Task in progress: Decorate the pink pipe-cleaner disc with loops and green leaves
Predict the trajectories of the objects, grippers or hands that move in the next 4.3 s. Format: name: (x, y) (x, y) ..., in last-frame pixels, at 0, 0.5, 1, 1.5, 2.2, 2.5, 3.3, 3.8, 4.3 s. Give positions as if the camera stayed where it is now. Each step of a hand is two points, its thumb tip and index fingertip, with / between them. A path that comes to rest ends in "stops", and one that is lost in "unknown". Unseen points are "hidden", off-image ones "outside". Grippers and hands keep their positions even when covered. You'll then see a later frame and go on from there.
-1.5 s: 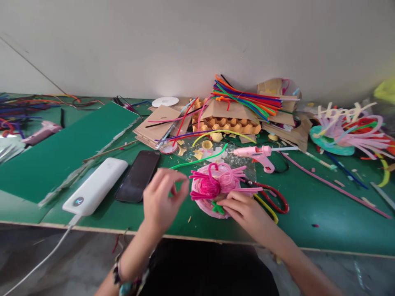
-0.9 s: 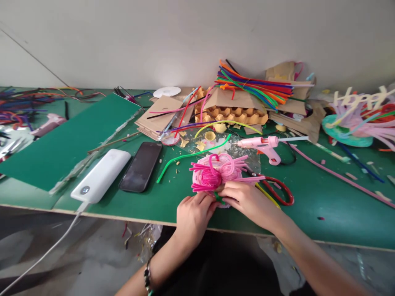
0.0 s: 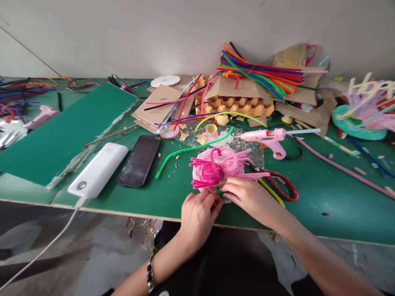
left hand: (216, 199)/(216, 202) (215, 198)/(214, 199) (215, 197)/(215, 199) (216, 200)/(216, 199) (212, 195)/(214, 194) (213, 192)/(214, 195) (212, 196)/(214, 189) stops
right hand: (223, 193)/(220, 197) (226, 192)/(212, 193) (225, 190)/(218, 194) (232, 185)/(221, 183) (227, 194)/(222, 194) (227, 194)/(221, 194) (227, 194)/(220, 198) (236, 190)/(227, 187) (232, 200)/(224, 199)

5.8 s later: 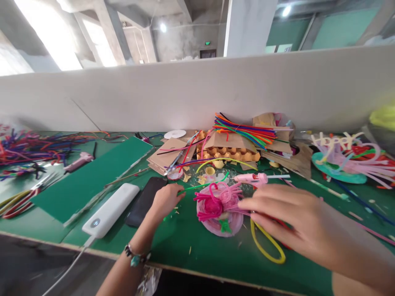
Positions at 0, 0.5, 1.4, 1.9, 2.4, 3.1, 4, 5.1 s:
long green pipe cleaner: (196, 187) (226, 146) (234, 148) (240, 141) (232, 142) (235, 143) (238, 142) (239, 146)
left hand: (181, 192)/(183, 192) (216, 151)/(215, 162) (210, 126)/(217, 130) (230, 144)/(226, 154) (227, 145)/(218, 158) (230, 143)/(238, 140) (231, 145)/(229, 157) (242, 152)/(238, 146)
right hand: (252, 212)/(238, 210) (229, 167)/(222, 139) (245, 149)/(234, 151) (252, 140)/(248, 138) (242, 143)/(238, 147) (243, 143)/(237, 144) (245, 143)/(242, 146) (247, 143)/(242, 145)

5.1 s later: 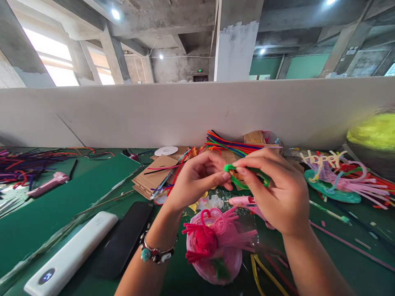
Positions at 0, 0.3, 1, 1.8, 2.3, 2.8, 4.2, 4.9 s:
long green pipe cleaner: (230, 169) (228, 170) (225, 169) (223, 166) (230, 162) (225, 166) (221, 167) (225, 172)
left hand: (234, 177)/(229, 170) (232, 175)/(225, 168) (225, 168)/(218, 167) (220, 165)/(223, 160) (217, 162)/(221, 162) (224, 164)/(216, 182) (219, 161)/(217, 166) (224, 167)/(220, 174)
right hand: (239, 167)/(234, 169) (234, 169)/(227, 168) (231, 175)/(220, 164) (225, 171)/(219, 166) (236, 168)/(225, 160) (228, 172)/(222, 167) (222, 172)/(220, 170) (228, 172)/(226, 174)

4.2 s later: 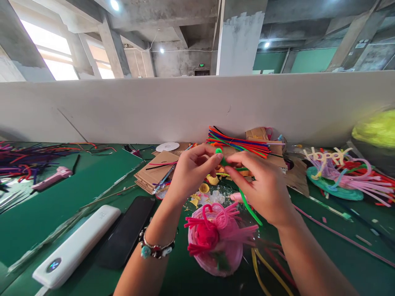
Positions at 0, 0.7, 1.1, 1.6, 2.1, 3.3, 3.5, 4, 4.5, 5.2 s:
long green pipe cleaner: (225, 162) (228, 167) (232, 173) (233, 172) (226, 178) (226, 157) (225, 156) (223, 156) (229, 157) (230, 152)
left hand: (222, 156)/(221, 161) (227, 163)/(224, 170) (233, 169)/(229, 177) (232, 169)/(226, 174) (224, 174)/(224, 181) (227, 157)/(223, 164) (224, 155)/(222, 162) (225, 153)/(219, 160) (231, 164)/(228, 163) (230, 162)/(217, 170)
right hand: (226, 167)/(224, 165) (232, 167)/(230, 169) (241, 168)/(239, 171) (242, 165)/(240, 169) (240, 170)/(236, 173) (234, 162)/(229, 159) (233, 162)/(226, 159) (229, 163)/(224, 162) (238, 157)/(233, 158) (237, 160)/(230, 161)

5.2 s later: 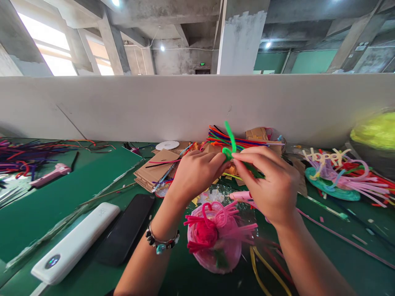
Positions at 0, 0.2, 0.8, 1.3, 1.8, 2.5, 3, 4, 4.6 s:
left hand: (232, 161)/(218, 169) (233, 161)/(219, 169) (228, 158)/(224, 172) (231, 154)/(230, 178) (230, 154)/(227, 177) (227, 152)/(222, 174) (226, 156)/(218, 177) (225, 161)/(221, 180) (229, 162)/(226, 184)
right hand: (238, 159)/(231, 160) (238, 160)/(230, 158) (235, 160)/(227, 157) (241, 157)/(228, 155) (238, 160)/(232, 151) (235, 160)/(231, 161) (231, 163)/(226, 164) (225, 166)/(222, 162) (227, 164)/(226, 167)

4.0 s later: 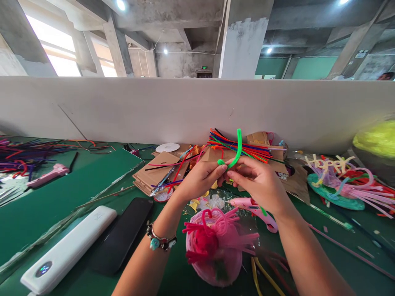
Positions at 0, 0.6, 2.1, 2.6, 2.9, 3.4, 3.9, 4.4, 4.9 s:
long green pipe cleaner: (231, 164) (231, 164) (225, 156) (236, 164) (237, 165) (232, 172) (230, 173) (232, 178) (228, 180)
left hand: (227, 167)/(222, 186) (231, 168)/(228, 191) (232, 160)/(224, 167) (241, 173)/(229, 177) (241, 171)/(233, 175) (235, 164)/(227, 172) (233, 167)/(225, 172) (236, 173)/(229, 175) (231, 173)/(224, 179)
right hand: (227, 172)/(224, 168) (229, 170)/(228, 173) (233, 167)/(228, 169) (234, 174)/(232, 173) (236, 172)/(235, 173) (235, 170)/(228, 176) (232, 170)/(229, 166) (230, 177)/(231, 177) (226, 178)/(226, 183)

